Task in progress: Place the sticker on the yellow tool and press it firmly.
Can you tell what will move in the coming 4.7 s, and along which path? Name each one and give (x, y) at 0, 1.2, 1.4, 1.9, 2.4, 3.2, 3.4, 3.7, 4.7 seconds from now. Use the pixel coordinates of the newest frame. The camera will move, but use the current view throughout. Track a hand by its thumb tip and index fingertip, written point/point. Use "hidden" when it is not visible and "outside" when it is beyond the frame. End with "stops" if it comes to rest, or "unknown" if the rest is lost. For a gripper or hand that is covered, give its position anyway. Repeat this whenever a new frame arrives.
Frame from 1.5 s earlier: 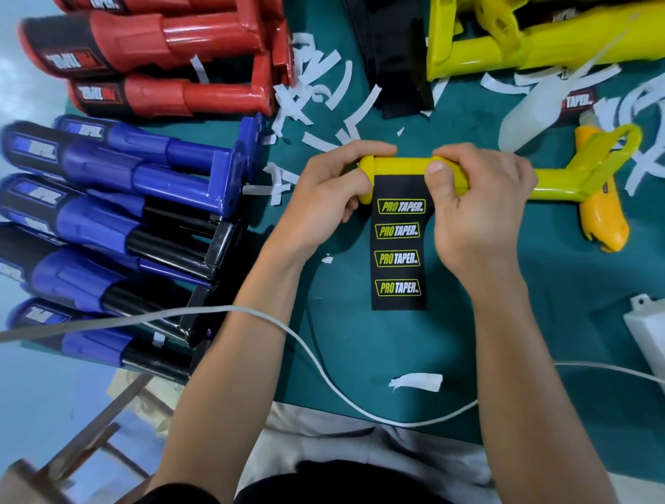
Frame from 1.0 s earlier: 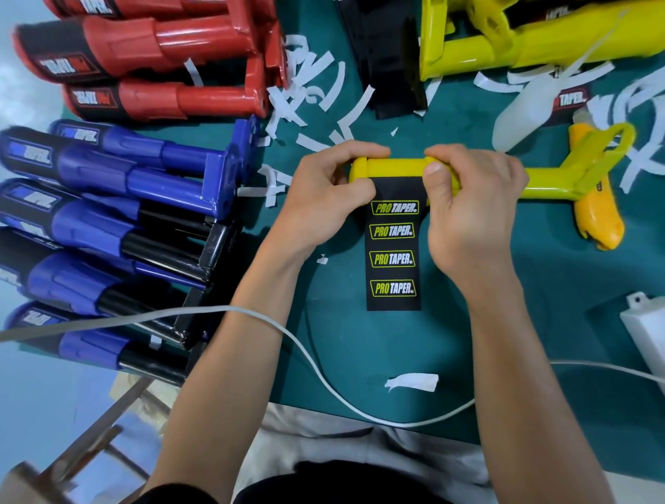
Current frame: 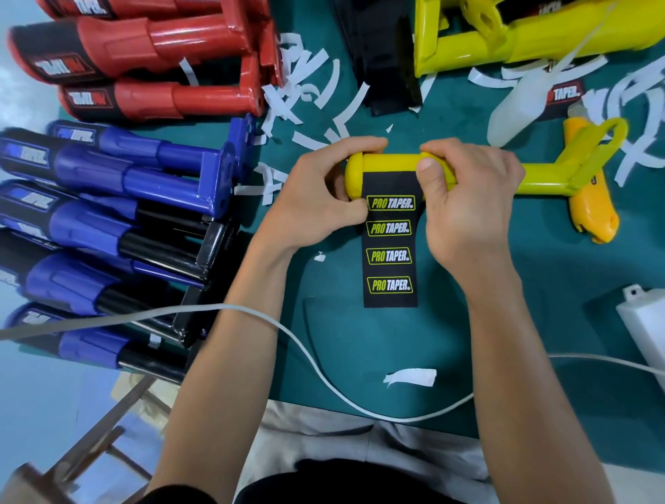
black and yellow ProTaper sticker: (390, 240) (387, 240) (387, 241) (390, 230) (390, 229) (378, 224) (375, 225) (372, 227) (390, 224)
orange-yellow utility knife: (589, 189) (589, 189) (589, 189) (591, 180) (517, 233) (387, 229) (384, 228) (379, 229) (374, 245)
left hand: (365, 202)/(386, 146) (360, 149)/(376, 147) (365, 151)/(376, 147) (389, 192)/(362, 129) (386, 198)/(370, 155) (384, 195)/(369, 150) (381, 195)/(370, 150) (382, 192)/(369, 149) (376, 197)/(372, 141)
right hand: (434, 153)/(429, 151) (422, 160)/(426, 151) (432, 162)/(427, 146) (573, 194)/(609, 165) (520, 257)/(514, 206) (391, 258)/(400, 192) (388, 256)/(397, 192) (380, 256)/(395, 191) (372, 270)/(393, 206)

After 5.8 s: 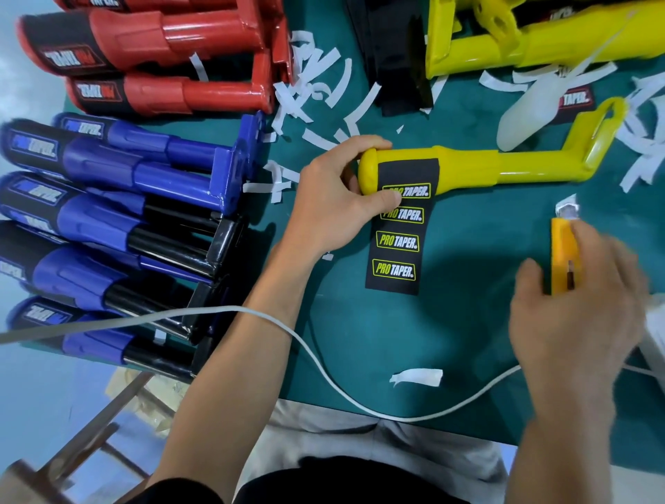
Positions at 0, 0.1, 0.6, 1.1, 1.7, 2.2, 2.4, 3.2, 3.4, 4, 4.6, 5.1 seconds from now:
yellow tool with angled bracket: (490, 167) (490, 167) (494, 168) (497, 170) (495, 175) (495, 176) (500, 181) (499, 182) (500, 182) (489, 186) (483, 178) (458, 225)
black and yellow ProTaper sticker: (400, 227) (400, 226) (399, 227) (399, 231) (402, 235) (406, 234) (406, 230) (407, 231) (407, 233) (406, 239) (385, 199) (394, 158)
orange-yellow utility knife: (565, 265) (590, 269) stops
left hand: (401, 195)/(392, 146) (399, 195)/(390, 148) (398, 185)/(391, 154) (385, 169)/(393, 154) (383, 152)/(395, 161) (405, 151)/(408, 165) (395, 150)/(410, 159) (398, 154)/(413, 159) (385, 147)/(407, 159) (377, 157)/(402, 158) (380, 149)/(364, 111) (403, 160)/(383, 102)
right hand: (532, 264)/(576, 228) (501, 219)/(532, 182) (430, 158)/(432, 142) (445, 163)/(437, 132) (452, 156)/(441, 132) (449, 149)/(436, 146) (463, 154)/(443, 148) (460, 151)/(439, 150) (463, 149)/(439, 153) (488, 210)/(471, 157) (498, 196)/(484, 122) (442, 233)/(447, 161)

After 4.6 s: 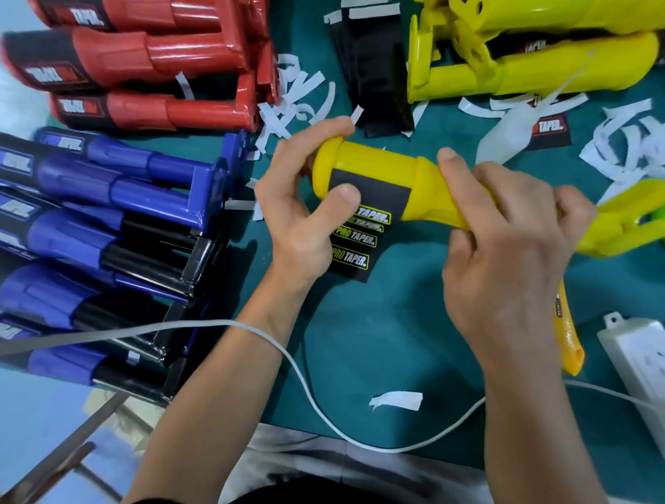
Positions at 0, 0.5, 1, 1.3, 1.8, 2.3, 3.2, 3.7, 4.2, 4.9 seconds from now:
yellow tool with angled bracket: (457, 203) (434, 247) (447, 251) (446, 240) (427, 234) (401, 230) (415, 203) (351, 194) stops
black and yellow ProTaper sticker: (362, 220) (371, 180) (374, 191) (378, 181) (381, 164) (390, 149) (496, 174) (425, 201) stops
left hand: (354, 172)/(342, 133) (377, 183)/(362, 125) (360, 188)/(350, 131) (362, 180)/(349, 133) (373, 154)/(365, 129) (380, 150)/(391, 163) (393, 200)/(382, 165) (401, 226)/(398, 170) (415, 225)/(402, 168) (414, 210)/(404, 176)
right hand: (473, 219)/(457, 148) (419, 255)/(422, 185) (435, 252)/(434, 182) (436, 247)/(435, 184) (424, 234)/(395, 210) (424, 198)/(394, 208) (469, 201)/(478, 166) (412, 232)/(437, 181) (438, 208)/(448, 211) (445, 205)/(449, 219)

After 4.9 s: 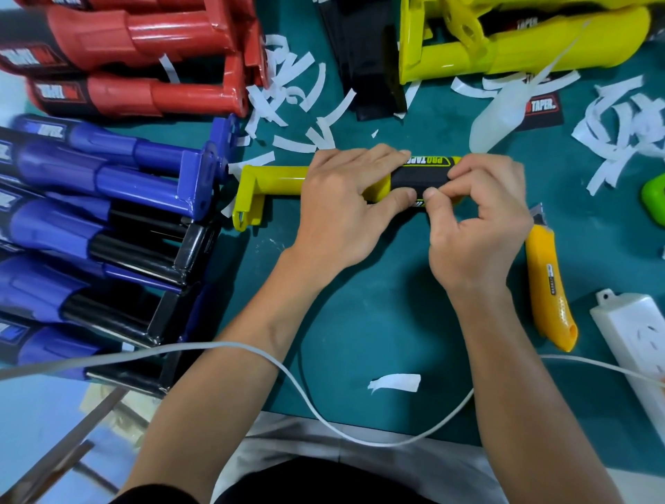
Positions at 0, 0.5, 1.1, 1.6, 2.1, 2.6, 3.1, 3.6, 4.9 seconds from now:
left hand: (408, 193)/(397, 158) (420, 208)/(406, 158) (422, 191)/(409, 163) (415, 186)/(408, 167) (411, 215)/(403, 165) (417, 204)/(404, 169) (410, 203)/(406, 172) (415, 210)/(409, 167) (420, 190)/(411, 166)
right hand: (439, 187)/(443, 201) (442, 185)/(445, 198) (445, 186)/(452, 204) (444, 188)/(455, 204) (440, 189)/(452, 172) (415, 192)/(420, 200) (413, 188)/(416, 198) (451, 179)/(459, 178) (446, 193)/(457, 186)

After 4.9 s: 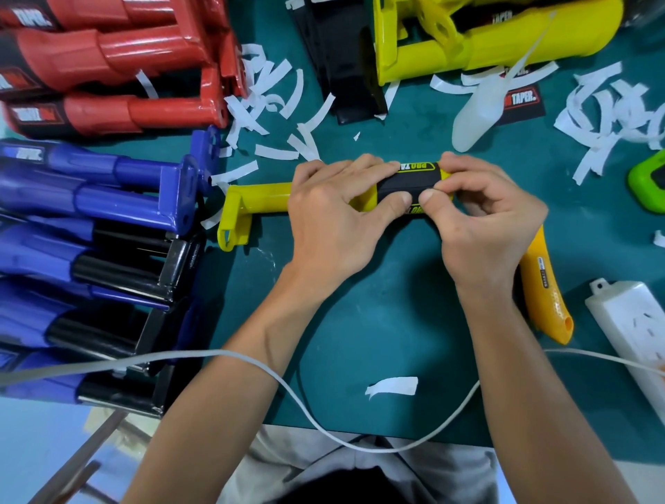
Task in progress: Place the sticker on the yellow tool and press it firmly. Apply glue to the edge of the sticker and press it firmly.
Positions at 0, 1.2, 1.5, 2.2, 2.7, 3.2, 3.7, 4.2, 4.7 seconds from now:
translucent glue bottle: (480, 112) (480, 112) (480, 112) (480, 112) (503, 122) (511, 155) (543, 146) (571, 120) (505, 162)
left hand: (403, 191)/(392, 168) (406, 218)/(390, 154) (405, 218)/(386, 166) (403, 221)/(384, 166) (404, 216)/(385, 167) (402, 213)/(382, 162) (405, 212)/(387, 161) (405, 214)/(390, 167) (406, 214)/(391, 166)
right hand: (430, 193)/(440, 185) (401, 210)/(417, 167) (402, 224)/(411, 172) (518, 155)/(548, 119) (507, 145)/(498, 105) (493, 166)/(519, 147) (535, 150)/(532, 145) (520, 107)/(502, 131) (447, 154)/(428, 193)

